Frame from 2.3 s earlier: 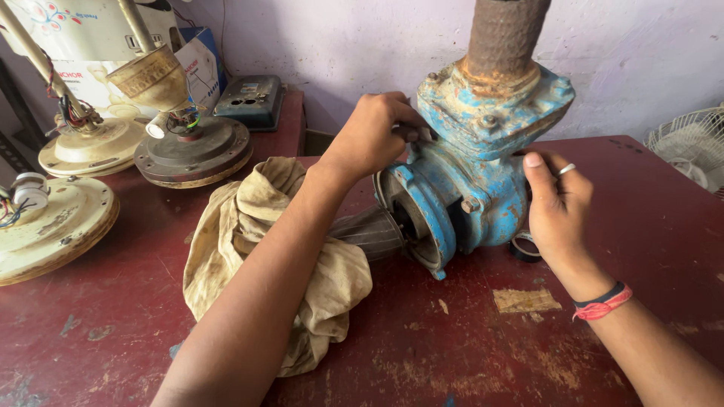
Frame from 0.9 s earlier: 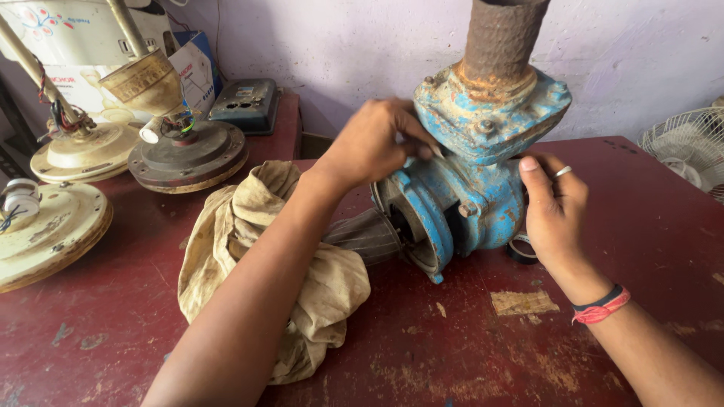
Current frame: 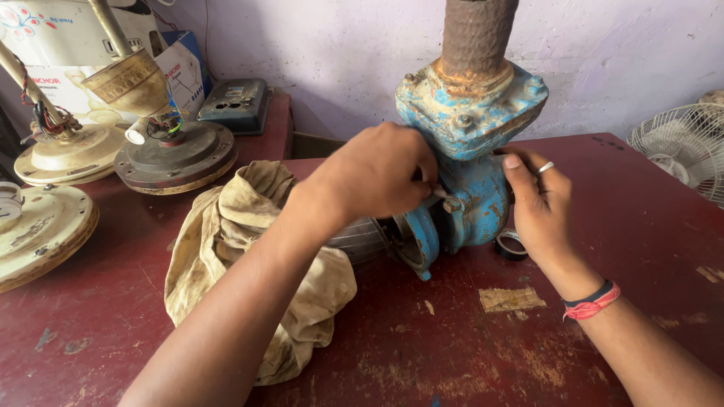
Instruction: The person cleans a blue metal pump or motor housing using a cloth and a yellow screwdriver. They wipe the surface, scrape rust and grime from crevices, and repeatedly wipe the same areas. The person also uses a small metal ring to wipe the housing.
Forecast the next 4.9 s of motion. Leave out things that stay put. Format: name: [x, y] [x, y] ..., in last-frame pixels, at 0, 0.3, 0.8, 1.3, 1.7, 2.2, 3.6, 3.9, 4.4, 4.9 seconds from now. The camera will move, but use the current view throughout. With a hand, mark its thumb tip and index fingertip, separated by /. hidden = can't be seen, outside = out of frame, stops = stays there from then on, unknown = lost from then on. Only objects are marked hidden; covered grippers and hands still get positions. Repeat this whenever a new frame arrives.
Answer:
blue metal pump housing with rotor: [464, 175] [470, 182] [464, 168] [459, 170] [464, 167] [465, 170] [466, 170] [471, 171] [464, 168] [455, 163]
small piece of sandpaper: [439, 192] [468, 171] [420, 174] [447, 184] [426, 164] [410, 148] [401, 148] [420, 152] [413, 147] [421, 167]
left hand: [421, 187]/[432, 183] [424, 175]/[423, 187] [466, 240]/[462, 218] [483, 312]/[457, 178] [478, 298]/[454, 167] [480, 280]/[442, 160] [479, 263]/[436, 147] [493, 292]/[457, 163] [490, 286]/[451, 162] [511, 305]/[455, 171]

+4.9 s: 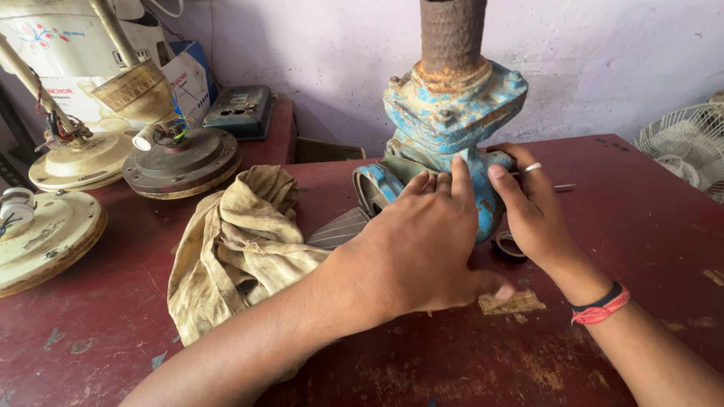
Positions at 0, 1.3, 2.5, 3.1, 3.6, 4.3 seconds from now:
blue metal pump housing with rotor: [447, 164] [445, 173] [448, 182] [433, 172] stops
small piece of sandpaper: [407, 167] [356, 159] [224, 183] [210, 202] stops
stained beige cloth: [242, 254] [242, 254] [242, 254] [242, 254] [208, 252] [204, 244]
left hand: [500, 305]/[445, 172] [438, 237]/[409, 192] [244, 144]/[232, 147] [365, 298]/[322, 199] [312, 264]/[300, 201] [297, 267]/[289, 204]
right hand: [494, 168]/[483, 152] [490, 161]/[480, 141] [479, 193]/[487, 135] [450, 174]/[480, 119] [438, 219]/[487, 133] [438, 209]/[464, 164]

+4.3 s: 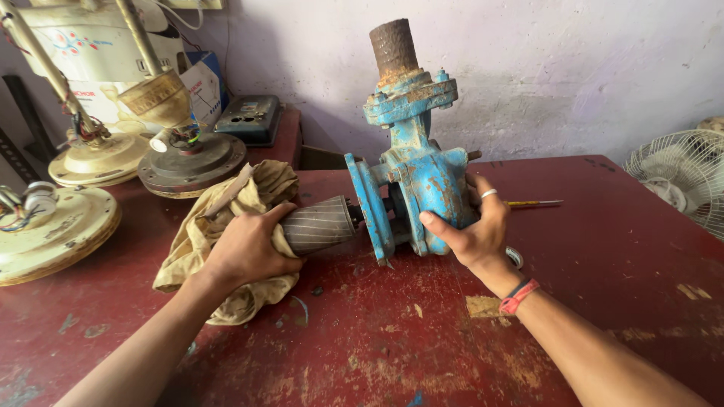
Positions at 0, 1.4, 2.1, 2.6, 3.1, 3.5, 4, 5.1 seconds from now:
blue metal pump housing with rotor: [416, 183] [374, 159] [373, 170] [373, 170] [378, 153] [371, 156] stops
yellow screwdriver: [524, 203] [524, 203] [489, 202] [510, 180] [473, 89] [395, 113] [386, 115] [395, 213]
left hand: [297, 263]/[294, 205] [287, 233]/[275, 194] [278, 211]/[262, 167] [332, 161]/[313, 133] [349, 157]/[333, 131] [336, 165]/[333, 138] stops
right hand: [427, 215]/[454, 175] [407, 152]/[407, 129] [535, 201]/[525, 186] [534, 192]/[532, 186] [489, 95]/[483, 99] [413, 116]/[414, 119] [397, 119]/[409, 119] [396, 185]/[396, 182]

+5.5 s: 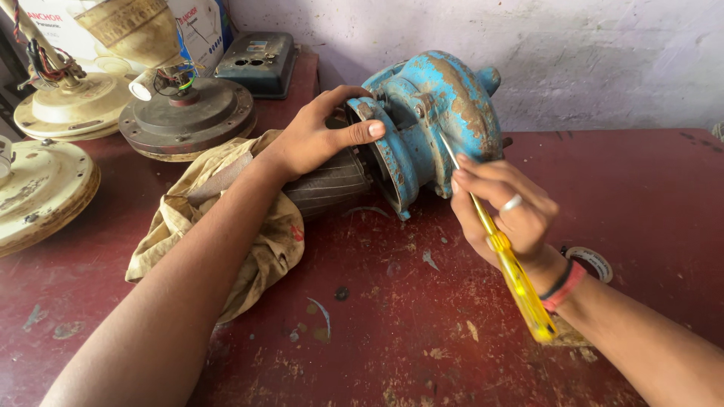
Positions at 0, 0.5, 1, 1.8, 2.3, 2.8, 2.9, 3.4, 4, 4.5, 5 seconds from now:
yellow screwdriver: [499, 240] [490, 230] [493, 244] [488, 230] [490, 240] [488, 243] [478, 233] [494, 245] [493, 234] [502, 246] [491, 229]

